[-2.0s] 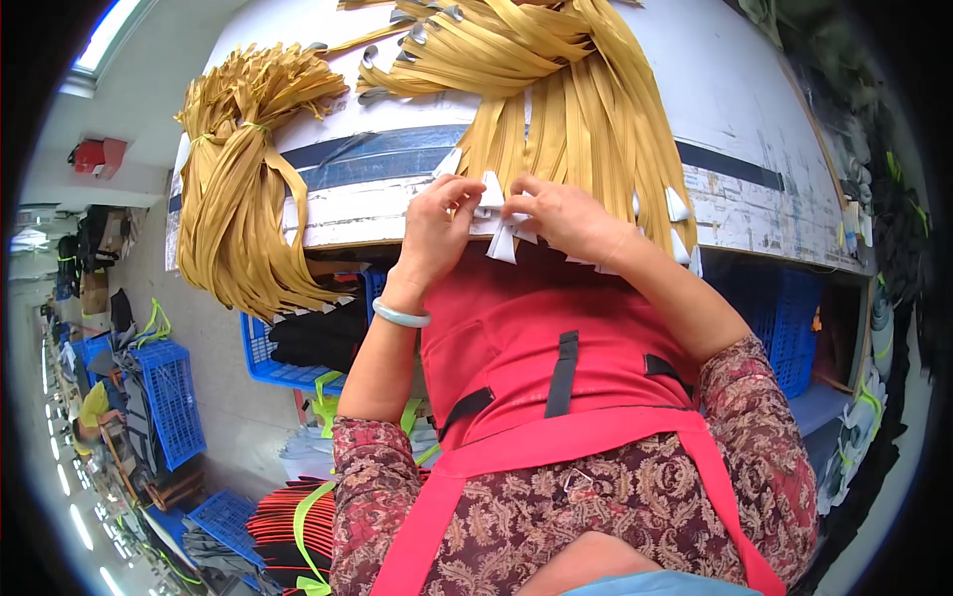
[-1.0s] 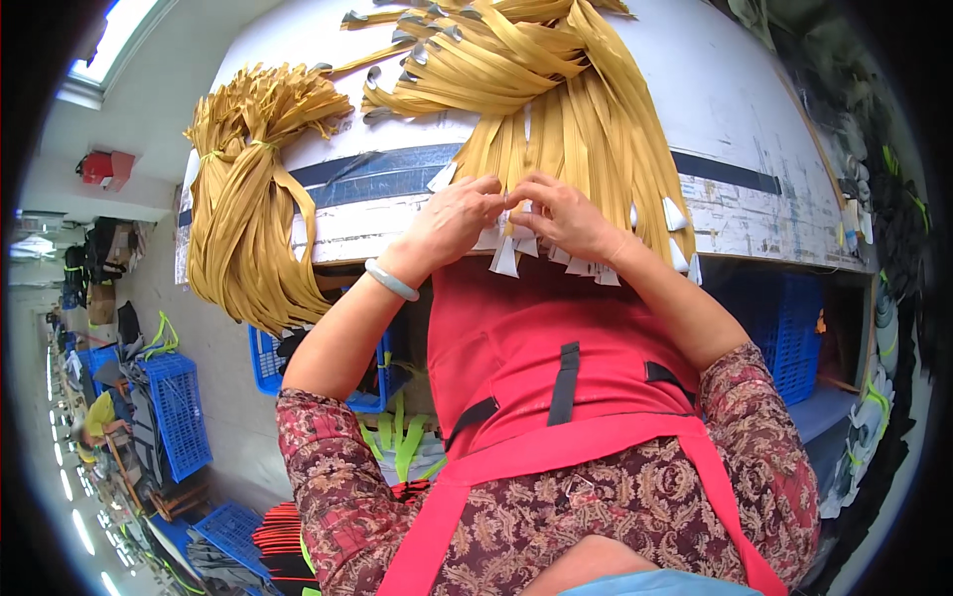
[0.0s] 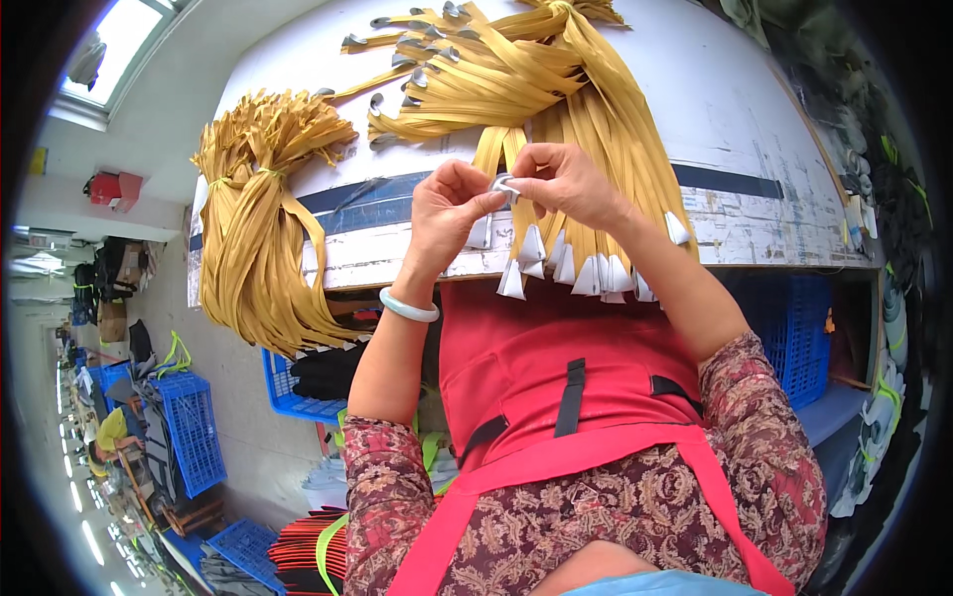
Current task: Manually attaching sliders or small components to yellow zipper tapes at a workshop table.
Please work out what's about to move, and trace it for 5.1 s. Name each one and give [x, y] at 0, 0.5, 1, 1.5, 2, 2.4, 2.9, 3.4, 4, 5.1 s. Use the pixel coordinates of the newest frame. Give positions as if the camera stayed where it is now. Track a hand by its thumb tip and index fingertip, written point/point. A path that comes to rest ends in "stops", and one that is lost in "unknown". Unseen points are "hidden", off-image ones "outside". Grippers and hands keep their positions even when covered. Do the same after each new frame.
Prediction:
yellow zipper with white-grey end tab: [506, 180] [513, 197] [486, 160] hidden hidden hidden hidden hidden hidden hidden
yellow zipper with white-grey end tab: hidden hidden [479, 208] [457, 193] [470, 187] [479, 184] [474, 165] [426, 122] hidden hidden
left hand: [504, 198]/[494, 188] [501, 210]/[502, 189] [453, 184]/[453, 190] [465, 218]/[450, 209] [488, 239]/[482, 220] [493, 238]/[488, 218] [481, 188]/[443, 146] [353, 92]/[321, 79] [502, 218]/[495, 199] [494, 215]/[491, 219]
right hand: [512, 189]/[517, 189] [525, 197]/[517, 191] [567, 185]/[574, 199] [513, 255]/[517, 248] [492, 231]/[490, 225] [493, 224]/[497, 214] [506, 237]/[506, 231] [514, 238]/[515, 232] [512, 200]/[515, 201] [509, 213]/[512, 207]

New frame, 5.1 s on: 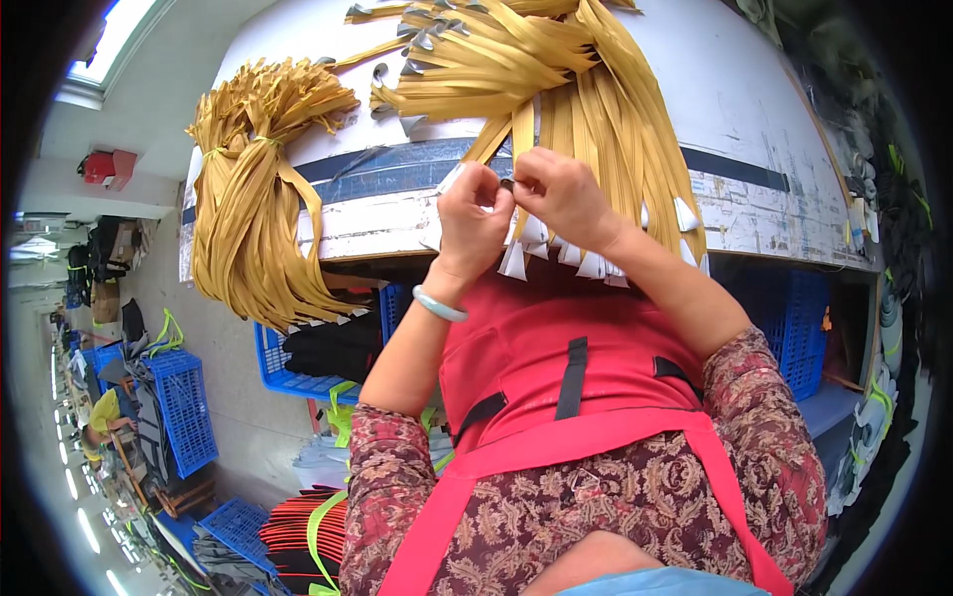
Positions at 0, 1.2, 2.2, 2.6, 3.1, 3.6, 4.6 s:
yellow zipper with white-grey end tab: [478, 149] [469, 157] [505, 171] [510, 161] [502, 148] [513, 178] hidden
yellow zipper with white-grey end tab: [464, 196] [464, 196] [464, 196] [464, 196] [464, 196] [464, 196] [491, 195]
left hand: [500, 186]/[497, 190] [454, 194]/[466, 179] [511, 185]/[506, 179] [505, 178]/[505, 164] [494, 164]/[493, 145] [510, 193]/[507, 191] [470, 252]/[468, 233]
right hand: [515, 185]/[519, 179] [516, 229]/[524, 239] [514, 177]/[517, 172] [518, 164]/[518, 167] [509, 153]/[517, 153] [515, 175]/[522, 181] [504, 236]/[502, 228]

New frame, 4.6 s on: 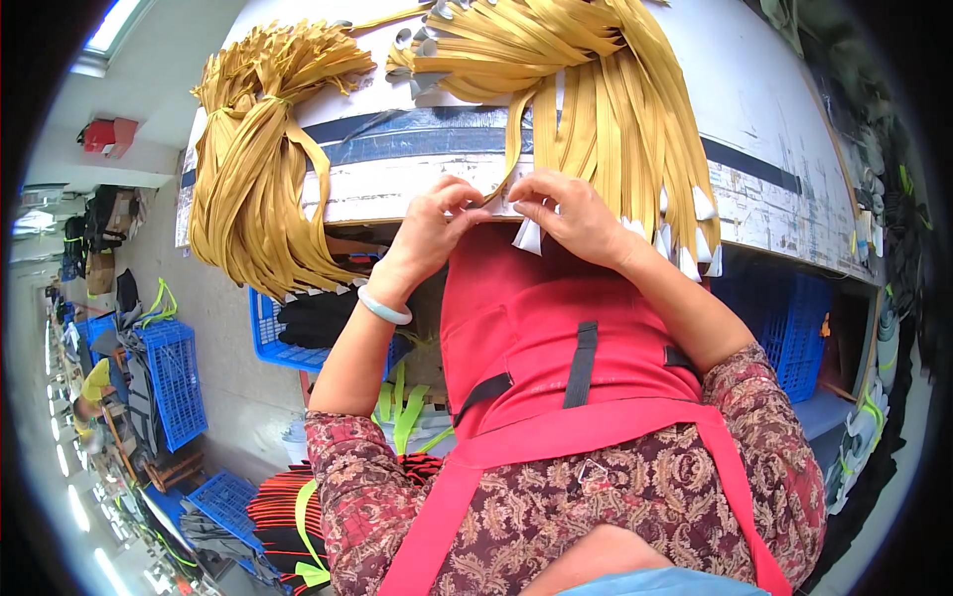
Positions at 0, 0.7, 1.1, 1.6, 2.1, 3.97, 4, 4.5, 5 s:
yellow zipper with white-grey end tab: [508, 167] [526, 173] [537, 146] [528, 159] [533, 170] hidden hidden hidden hidden
yellow zipper with white-grey end tab: hidden hidden hidden hidden hidden [543, 166] [541, 162] [542, 157] [540, 131]
left hand: [483, 223]/[482, 203] [522, 199]/[514, 190] [521, 178]/[517, 162] [514, 182]/[513, 152] [519, 203]/[503, 197] [542, 187]/[539, 177] [542, 186]/[538, 175] [535, 170]/[537, 148] [508, 167]/[512, 168]
right hand: [521, 208]/[519, 199] [523, 180]/[521, 174] [533, 168]/[536, 166] [530, 175]/[530, 171] [526, 185]/[532, 196] [551, 172]/[551, 172] [550, 170]/[551, 171] [549, 162]/[550, 154] [569, 160]/[572, 178]

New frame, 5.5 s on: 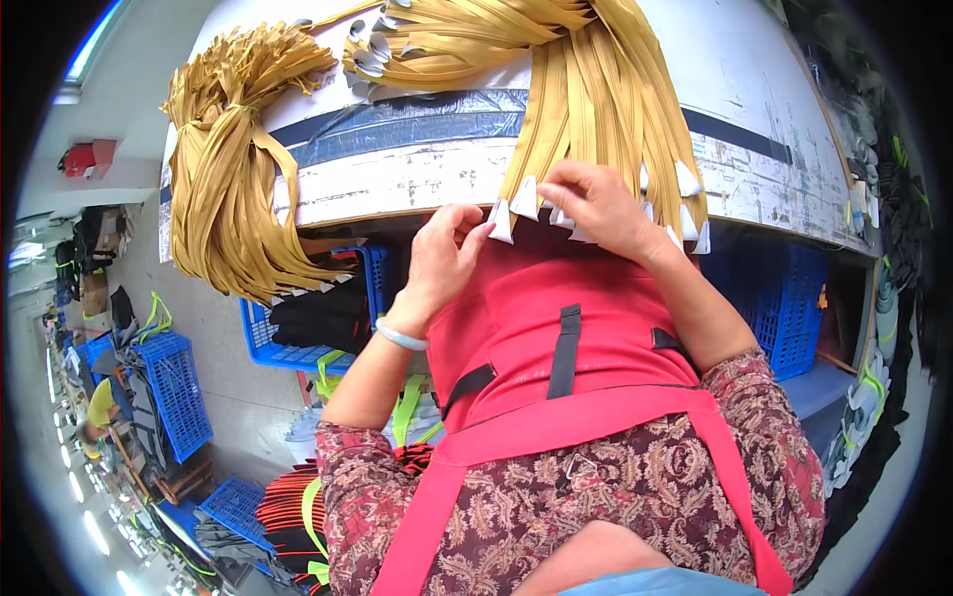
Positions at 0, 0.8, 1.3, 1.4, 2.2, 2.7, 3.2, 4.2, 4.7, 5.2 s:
yellow zipper with white-grey end tab: [509, 191] [517, 132] [533, 109] [535, 115] [506, 142] [492, 132] [507, 104] hidden hidden hidden
yellow zipper with white-grey end tab: hidden hidden hidden hidden hidden hidden hidden [546, 165] [531, 164] [522, 156]
left hand: [485, 230]/[483, 221] [490, 216]/[496, 205] [494, 214]/[500, 203] [506, 223]/[510, 206] [518, 194]/[515, 182] [487, 167]/[489, 158] [492, 170]/[498, 164] [513, 210]/[528, 195] [527, 166]/[521, 164] [513, 146]/[508, 149]
right hand: [545, 192]/[549, 194] [509, 231]/[505, 210] [512, 232]/[509, 218] [516, 229]/[515, 218] [530, 186]/[527, 185] [501, 159]/[509, 158] [514, 151]/[519, 161] [560, 180]/[560, 182] [532, 163]/[530, 152] [525, 157]/[525, 151]

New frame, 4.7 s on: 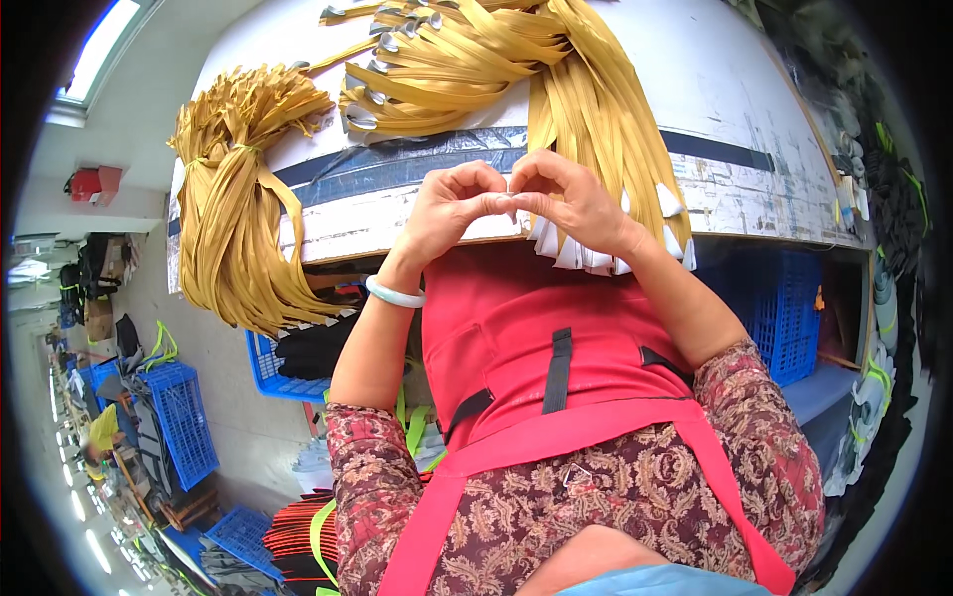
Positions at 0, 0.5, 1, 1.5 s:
left hand: [511, 203]/[505, 202] [498, 185]/[493, 187] [499, 190]/[496, 188] [505, 197]/[503, 191]

